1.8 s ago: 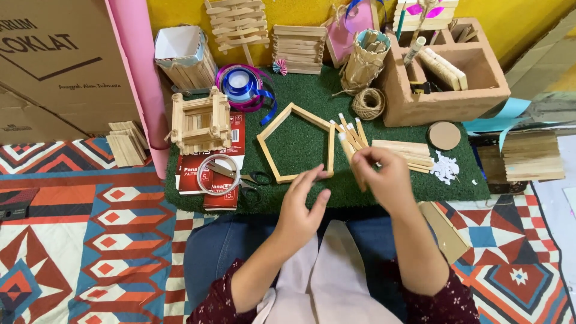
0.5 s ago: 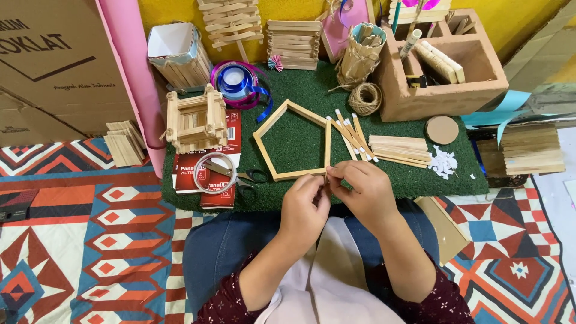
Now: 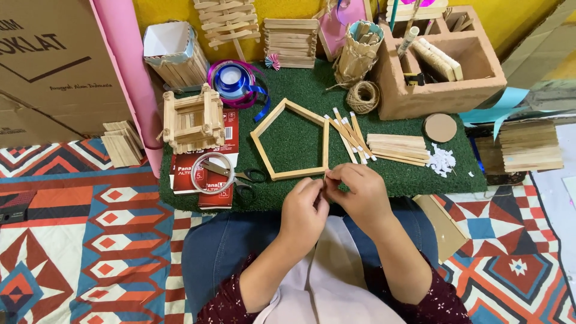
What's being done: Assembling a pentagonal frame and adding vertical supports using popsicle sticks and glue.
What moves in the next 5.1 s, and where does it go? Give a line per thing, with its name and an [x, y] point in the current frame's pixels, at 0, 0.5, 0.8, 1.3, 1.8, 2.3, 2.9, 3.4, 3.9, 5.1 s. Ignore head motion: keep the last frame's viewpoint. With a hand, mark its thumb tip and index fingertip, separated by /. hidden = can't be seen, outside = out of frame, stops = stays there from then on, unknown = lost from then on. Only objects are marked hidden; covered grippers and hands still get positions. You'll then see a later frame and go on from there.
wooden popsicle stick: [324, 181] [324, 179] [326, 179] [334, 185] [335, 184] [335, 188] [308, 184] [295, 172] [296, 160] [300, 179]
left hand: [321, 196]/[327, 190] [323, 188]/[326, 184] [321, 191]/[327, 179] [334, 197]/[337, 192] [335, 193]/[336, 186] [338, 193]/[338, 195] [305, 171]/[308, 167] [284, 162]/[287, 156] [289, 159]/[290, 151] [321, 186]/[321, 174]
right hand: [328, 175]/[329, 176] [329, 175]/[327, 173] [329, 174]/[328, 175] [342, 179]/[339, 182] [339, 181]/[338, 183] [358, 176]/[359, 178] [444, 162]/[449, 160] [442, 158]/[439, 149] [328, 182]/[323, 174] [331, 182]/[330, 181]

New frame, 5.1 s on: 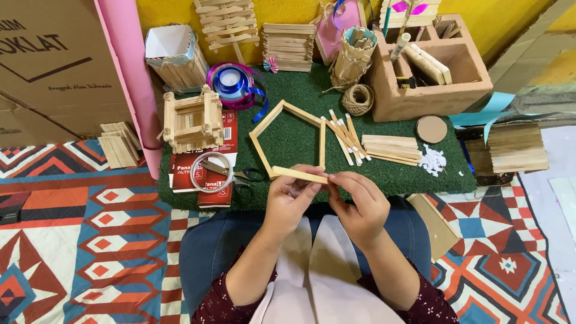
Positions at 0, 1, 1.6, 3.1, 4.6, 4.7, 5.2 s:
wooden popsicle stick: [301, 176] [338, 163] [318, 160] stops
white tape roll: [212, 172] [210, 174] [227, 175] [224, 205] [225, 206] stops
black-handled scissors: [234, 176] [234, 176] [234, 176] [233, 175] [263, 194] [264, 194] [264, 199]
left hand: [320, 182]/[321, 171] [230, 184]/[226, 180] [243, 201]/[229, 177] [224, 205]/[221, 191] [233, 204]/[236, 185] [234, 204]/[236, 186] [235, 209]/[237, 191]
right hand: [331, 178]/[330, 176] [347, 181]/[347, 179] [248, 195]/[241, 175] [248, 180]/[248, 176] [280, 217]/[282, 199] [279, 217]/[283, 199] [289, 216]/[280, 200]

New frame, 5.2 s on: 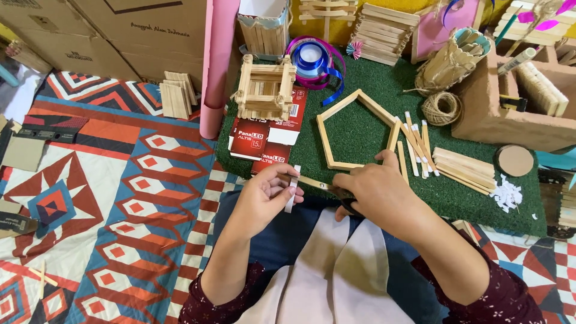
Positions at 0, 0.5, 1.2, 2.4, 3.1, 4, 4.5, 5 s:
wooden popsicle stick: [403, 164] [403, 164] [403, 164] [427, 169] [376, 172] [382, 185] [377, 202] [373, 200]
white tape roll: [292, 188] [264, 190] [290, 188] [261, 139] [275, 141] stops
black-handled scissors: [326, 187] [299, 155] [276, 157] stops
left hand: [294, 190]/[300, 172] [257, 181]/[256, 163] [284, 177]/[283, 151] [277, 149]/[274, 139] [383, 179]/[387, 175] [396, 187]/[398, 178] [394, 196]/[398, 192] [390, 200]/[393, 198]
right hand: [347, 211]/[341, 193] [315, 173]/[315, 154] [290, 164]/[293, 159] [422, 194]/[443, 184] [424, 196]/[427, 200] [405, 190]/[405, 194] [394, 194]/[415, 192] [393, 199]/[397, 198]

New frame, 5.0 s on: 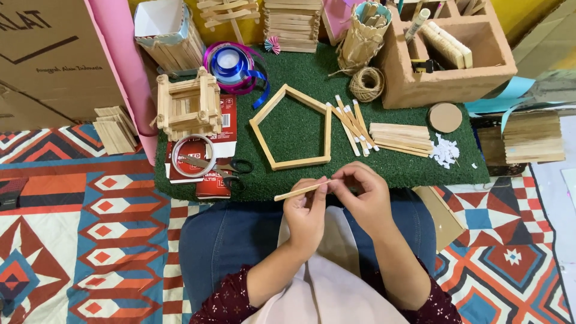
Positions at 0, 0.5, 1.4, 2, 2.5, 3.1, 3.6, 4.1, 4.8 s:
wooden popsicle stick: [302, 190] [307, 190] [304, 188] [307, 190] [305, 188] [316, 194] [308, 187] [300, 160] [329, 127]
left hand: [326, 185]/[328, 182] [325, 183]/[326, 181] [328, 179]/[325, 189] [330, 180]/[329, 192] [326, 176]/[324, 186] [333, 179]/[330, 191] [327, 180]/[325, 187] [316, 170]/[319, 164] [307, 111]/[305, 121]
right hand: [330, 182]/[334, 180] [342, 175]/[340, 174] [336, 176]/[334, 176] [337, 174]/[337, 175] [341, 171]/[335, 171] [338, 171]/[335, 173] [344, 178]/[345, 179] [441, 136]/[448, 140] [352, 137]/[344, 110]

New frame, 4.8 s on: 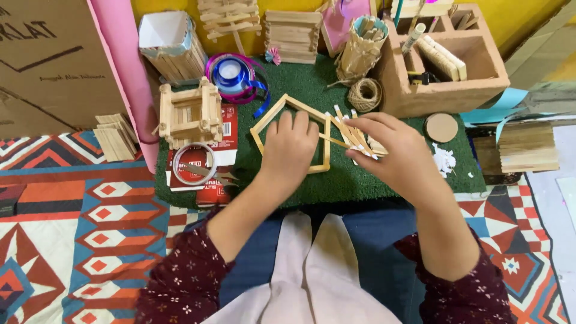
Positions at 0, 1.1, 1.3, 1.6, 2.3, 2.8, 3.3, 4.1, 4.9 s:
wooden popsicle stick: [329, 139] [311, 95] [312, 96] [313, 96] [300, 95] [307, 92] [308, 93] [300, 103] [302, 105]
left hand: [308, 122]/[306, 132] [296, 95]/[300, 88] [297, 97]/[301, 90] [296, 97]/[301, 88] [305, 83]/[298, 92] [296, 88]/[300, 87] [299, 92]/[302, 88] [285, 104]/[288, 100] [287, 106]/[289, 104]
right hand: [352, 148]/[345, 122] [452, 138]/[456, 140] [446, 151]/[449, 152] [457, 142]/[460, 141] [327, 121]/[329, 115] [329, 117]/[332, 110] [331, 120]/[334, 112] [323, 124]/[326, 119] [325, 127]/[327, 120]

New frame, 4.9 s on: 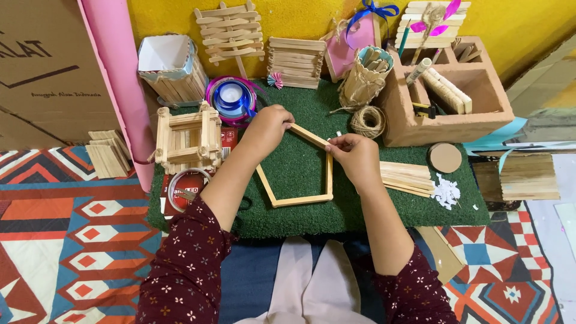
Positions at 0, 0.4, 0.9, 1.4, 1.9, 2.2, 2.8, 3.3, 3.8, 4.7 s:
wooden popsicle stick: [309, 134] [308, 134] [308, 134] [309, 134] [309, 134] [308, 133] [320, 140] stops
popsicle stick with white taped ends: hidden hidden hidden hidden hidden hidden hidden hidden [367, 176] [324, 209]
left hand: [290, 127]/[291, 126] [293, 126]/[289, 127] [295, 124]/[290, 126] [296, 126]/[292, 129] [287, 126]/[290, 121] [289, 125]/[291, 120] [296, 148]/[314, 133] [296, 145]/[314, 132] [318, 187]/[329, 160] [326, 204]/[327, 195]
right hand: [329, 151]/[331, 144] [338, 145]/[338, 140] [330, 150]/[330, 145] [330, 147]/[332, 145] [332, 147]/[331, 146] [332, 146]/[332, 146] [343, 160]/[331, 146] [387, 164]/[380, 157] [369, 175]/[375, 173] [333, 225]/[332, 216]

